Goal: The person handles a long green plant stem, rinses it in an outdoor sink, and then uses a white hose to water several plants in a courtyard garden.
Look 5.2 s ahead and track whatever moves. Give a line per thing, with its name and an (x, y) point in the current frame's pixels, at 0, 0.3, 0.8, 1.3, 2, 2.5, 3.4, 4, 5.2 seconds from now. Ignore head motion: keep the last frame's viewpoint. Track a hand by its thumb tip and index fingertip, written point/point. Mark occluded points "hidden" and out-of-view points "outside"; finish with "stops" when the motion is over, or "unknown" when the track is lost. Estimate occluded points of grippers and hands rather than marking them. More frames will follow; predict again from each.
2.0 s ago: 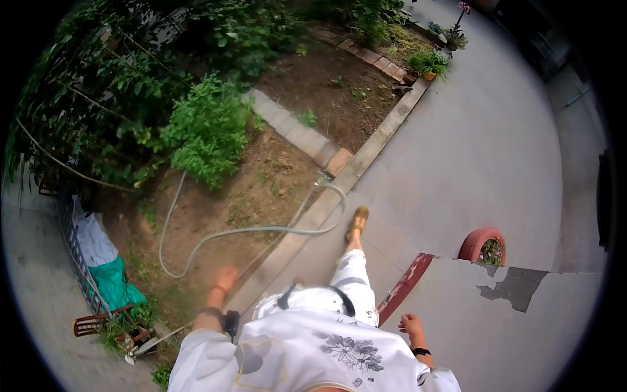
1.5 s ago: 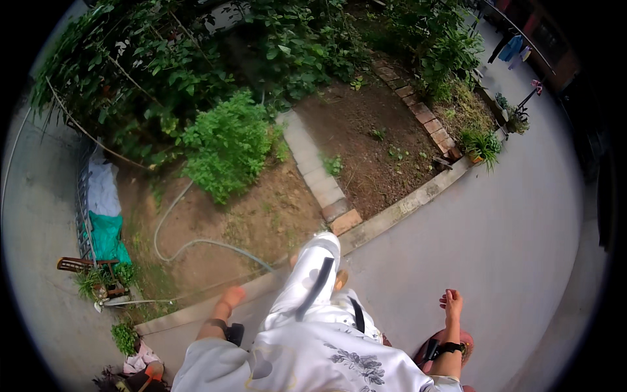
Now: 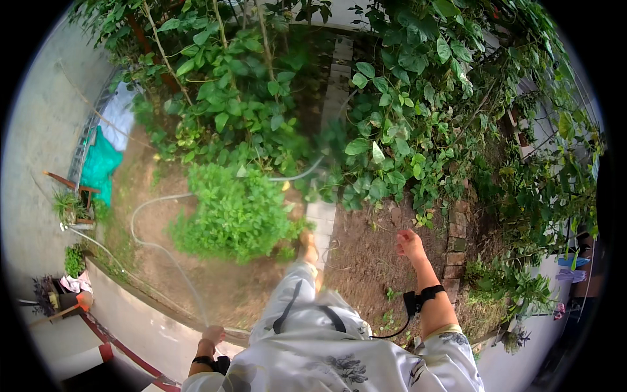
long white garden hose: (142, 207) (142, 207) (142, 207) (142, 207) (142, 207) (314, 176) (306, 145) (306, 127) (348, 78)
left hand: (222, 328)/(225, 330) (242, 287)/(244, 288) (257, 280)/(258, 280) (267, 283)/(268, 282) (289, 275)/(291, 277) (280, 217)/(280, 216) (303, 150)/(300, 149) (281, 150)/(277, 147) (330, 103)/(332, 100)
right hand: (399, 236)/(398, 234) (382, 183)/(380, 182) (375, 179)/(375, 179) (337, 136)/(337, 139) (325, 114)/(323, 116) (325, 148)/(330, 151) (310, 134)/(309, 136) (339, 95)/(336, 98) (349, 46)/(349, 48)

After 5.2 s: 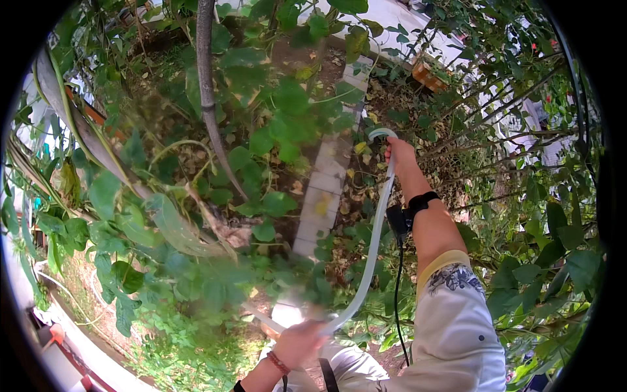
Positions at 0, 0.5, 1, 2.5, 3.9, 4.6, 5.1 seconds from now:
long white garden hose: (370, 265) (332, 253) (252, 352) (102, 353) (25, 221) (20, 156) (26, 123)
left hand: (323, 340)/(328, 324) (282, 344)/(274, 338) (218, 379)/(209, 371) outside (66, 351)/(68, 352) (36, 275)/(39, 277) (17, 151)/(18, 149)
right hand: (389, 137)/(389, 144) (402, 104)/(395, 107) (482, 56)/(428, 47) unknown

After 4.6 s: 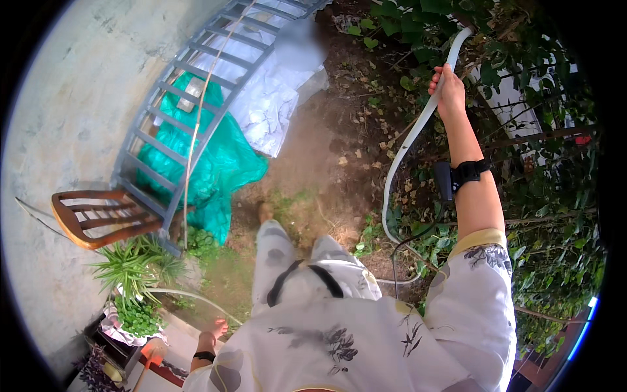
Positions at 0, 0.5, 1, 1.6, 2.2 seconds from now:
long white garden hose: (402, 152) (397, 75) (416, 60) (399, 27) (408, 24)
left hand: (226, 322)/(228, 322) (226, 68)/(227, 65) (391, 21)/(390, 27) (415, 12)/(415, 17) (424, 16)/(424, 18)
right hand: (446, 64)/(436, 70) (431, 35)/(422, 38) (421, 38)/(417, 42) (395, 29)/(391, 34) (406, 22)/(402, 29)

